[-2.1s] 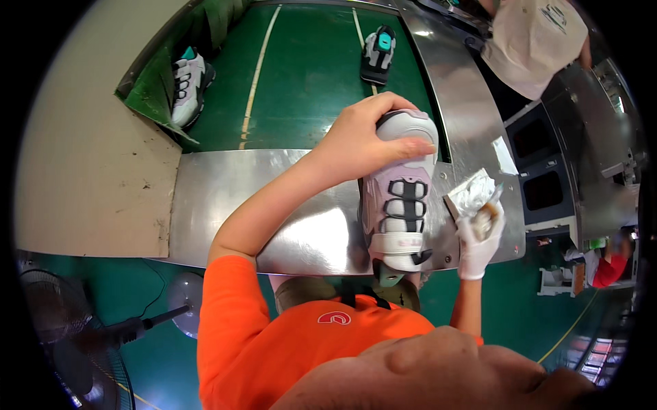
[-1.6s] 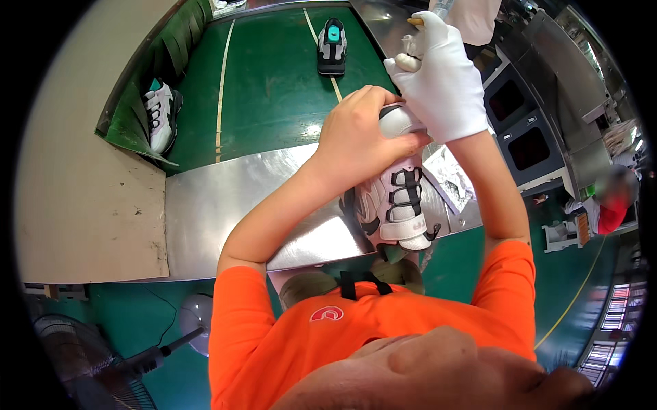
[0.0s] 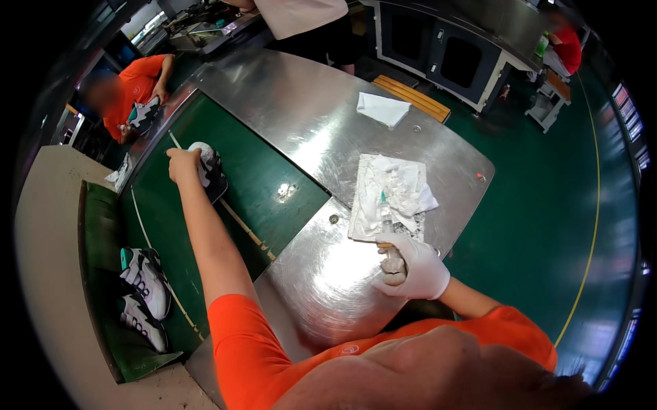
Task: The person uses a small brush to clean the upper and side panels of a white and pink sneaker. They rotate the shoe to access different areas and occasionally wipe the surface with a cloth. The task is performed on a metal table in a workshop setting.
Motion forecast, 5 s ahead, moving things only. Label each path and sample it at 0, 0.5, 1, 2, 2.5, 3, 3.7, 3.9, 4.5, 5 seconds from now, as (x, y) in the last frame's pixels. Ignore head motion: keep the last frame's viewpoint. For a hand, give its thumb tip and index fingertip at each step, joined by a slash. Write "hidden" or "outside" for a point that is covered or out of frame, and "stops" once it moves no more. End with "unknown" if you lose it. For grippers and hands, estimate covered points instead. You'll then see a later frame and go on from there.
white and pink sneaker: (147, 281) (133, 309) (139, 304) (147, 292) stops
white and pink sneaker: (209, 170) (209, 170) (209, 170) (209, 170) (199, 185) (297, 344) (305, 342) (308, 342) stops
syringe-style brush with green tip: (388, 238) (381, 241) (400, 226) (392, 236) (379, 240) (395, 238) (378, 319) (382, 314) (408, 294) (413, 298)
left hand: (199, 149)/(175, 156) (145, 240)/(124, 243) (135, 284)/(118, 276) (169, 245)/(158, 250) (195, 181)/(172, 174) (298, 374)/(297, 376) (310, 374)/(308, 374) (309, 376)/(310, 374) (319, 381)/(324, 376) (319, 382)/(325, 376)
right hand: (377, 281)/(381, 238) (373, 275)/(376, 235) (397, 259)/(395, 222) (387, 272)/(384, 228) (371, 280)/(371, 238) (393, 275)/(384, 232) (436, 335)/(370, 309) (439, 333)/(377, 307) (475, 303)/(402, 295) (479, 313)/(409, 299)

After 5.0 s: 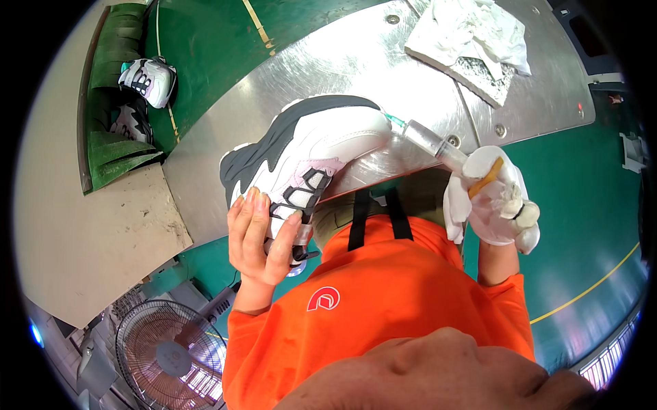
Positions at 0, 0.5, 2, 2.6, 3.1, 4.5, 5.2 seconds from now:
white and pink sneaker: (303, 159) (303, 161) (286, 103) (287, 102) (279, 108) (244, 122) (260, 119)
syringe-style brush with green tip: (467, 166) (462, 185) (407, 144) (402, 147) (405, 140) (230, 58) (278, 79)
left hand: (287, 216)/(296, 212) (292, 215)/(302, 211) (252, 148)/(242, 96) (250, 155)/(243, 94) (324, 60)/(334, 46) (149, 100)/(181, 76) (164, 97)/(194, 78)
right hand: (529, 254)/(459, 164) (494, 257)/(449, 182) (400, 229)/(392, 155) (392, 229)/(386, 156) (403, 221)/(393, 141) (277, 88)/(232, 56) (314, 101)/(282, 77)

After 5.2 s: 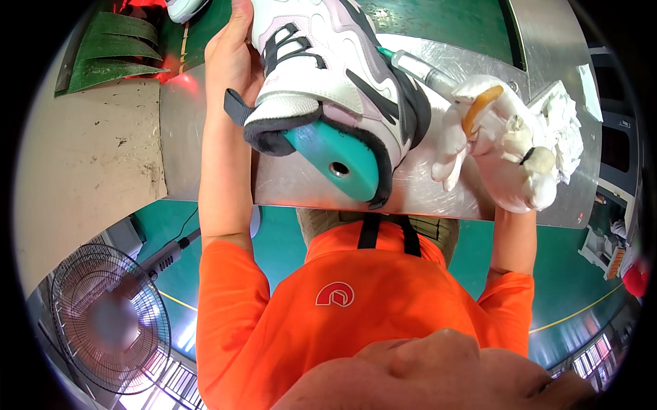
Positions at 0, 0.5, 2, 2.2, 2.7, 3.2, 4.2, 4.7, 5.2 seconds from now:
white and pink sneaker: (334, 87) (332, 81) outside stops
white and pink sneaker: hidden hidden outside outside (385, 137) (381, 141) (365, 129) (378, 133) (382, 134)
syringe-style brush with green tip: (464, 99) (476, 113) (530, 172) (528, 165) (543, 179) (556, 191) (486, 144) (510, 148) (531, 166)
right hand: (520, 176)/(442, 85) (529, 182)/(460, 95) (482, 193)/(525, 165) (483, 182)/(519, 155) (513, 192)/(541, 161) (552, 210)/(544, 172) (566, 228)/(476, 134) (578, 221)/(549, 208) (589, 239)/(584, 237)

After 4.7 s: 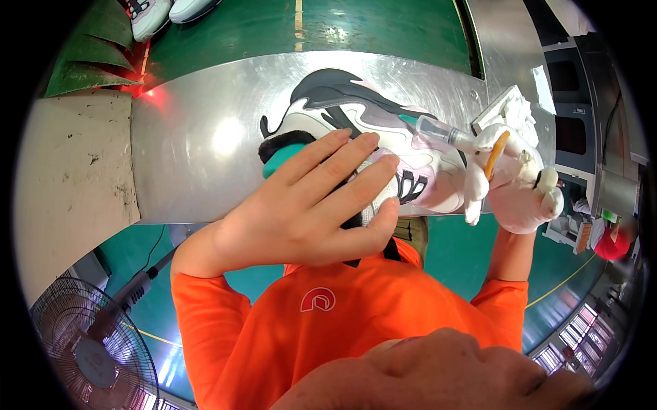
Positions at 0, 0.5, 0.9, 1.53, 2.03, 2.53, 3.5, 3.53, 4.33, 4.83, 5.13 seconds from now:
white and pink sneaker: (364, 143) (369, 144) (375, 144) (389, 160) (387, 165) (388, 164) (450, 137) (450, 137) (311, 102) (248, 90) (278, 40)
syringe-style brush with green tip: (480, 149) (497, 162) (502, 174) (499, 195) (492, 219) (491, 230) (441, 206) (442, 206) (489, 163) (368, 84) (496, 69)
left hand: (363, 199)/(377, 205) (361, 195)/(386, 195) (359, 195)/(378, 189) (367, 217)/(385, 207) (366, 222)/(383, 217) (369, 219)/(392, 212) (436, 202)/(427, 84) (463, 179)/(435, 87) outside (174, 1)/outside outside
right hand: (545, 199)/(518, 193) (556, 214)/(550, 212) (551, 216)/(515, 176) (532, 240)/(486, 186) (519, 260)/(482, 205) (490, 268)/(484, 219) (418, 262)/(436, 210) (419, 263)/(437, 209) (470, 281)/(463, 157) (397, 199)/(349, 69) (504, 174)/(486, 58)

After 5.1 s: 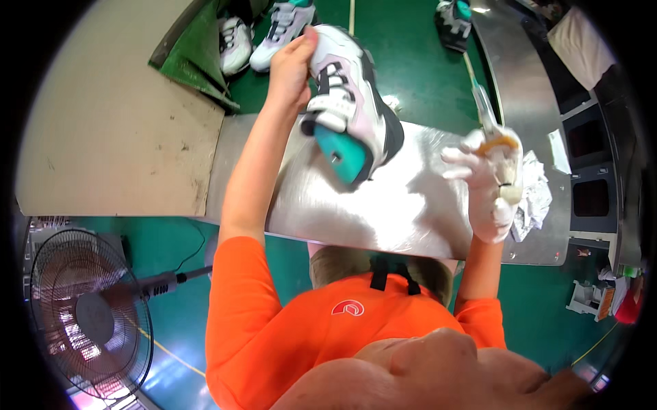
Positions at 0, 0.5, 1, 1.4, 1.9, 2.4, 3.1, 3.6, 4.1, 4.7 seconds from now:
white and pink sneaker: (349, 105) (312, 30) stops
white and pink sneaker: (454, 24) (454, 24) (450, 36) (469, 102) (407, 200) (407, 199) (404, 207) (409, 204) (409, 203) (425, 196)
syringe-style brush with green tip: (493, 133) (509, 224) (509, 230) (516, 212) (517, 262) (511, 244) (511, 257) (506, 267) (509, 271) (499, 265)
left hand: (309, 30)/(325, 36) (318, 64)/(303, 65) (460, 17)/outside (429, 110)/(460, 101) (375, 239)/(381, 242) (373, 238)/(388, 241) (376, 252)/(400, 254) (377, 250)/(403, 252) (379, 251)/(404, 251) (390, 235)/(418, 228)
right hand: (496, 203)/(491, 127) (473, 240)/(507, 219) (468, 245)/(505, 222) (480, 226)/(509, 205) (529, 307)/(511, 249) (538, 288)/(499, 235) (535, 309)/(504, 252) (523, 318)/(497, 256) (524, 319)/(495, 259) (475, 324)/(495, 260)

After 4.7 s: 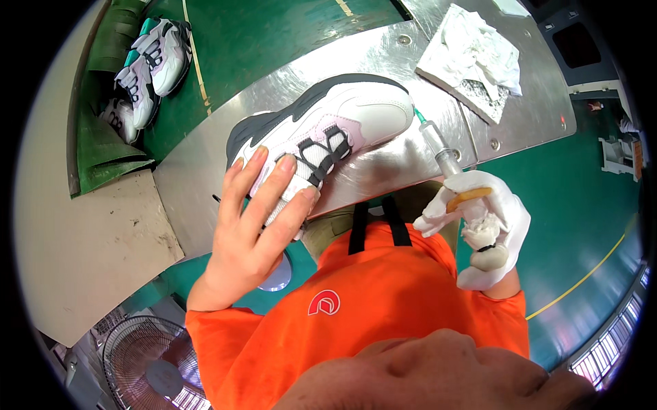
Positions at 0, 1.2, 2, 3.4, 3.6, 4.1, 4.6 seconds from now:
white and pink sneaker: (318, 138) (309, 93) (254, 135) (273, 127) (272, 124) (266, 129) (261, 131)
syringe-style brush with green tip: (459, 181) (421, 150) (300, 68) (333, 88) (334, 54) (299, 30) (252, 64)
left hand: (290, 207)/(305, 189) (362, 51)/(367, 44) (159, 93)/(180, 45) (176, 99)/(204, 85) (176, 99)/(203, 85) (170, 99)/(198, 80) (167, 98)/(195, 79)
right hand: (451, 278)/(446, 178) (411, 224)/(409, 153) (404, 203)/(296, 59) (393, 107)/(336, 87) (379, 76)/(335, 52) (283, 72)/(294, 22) (259, 79)/(232, 45)

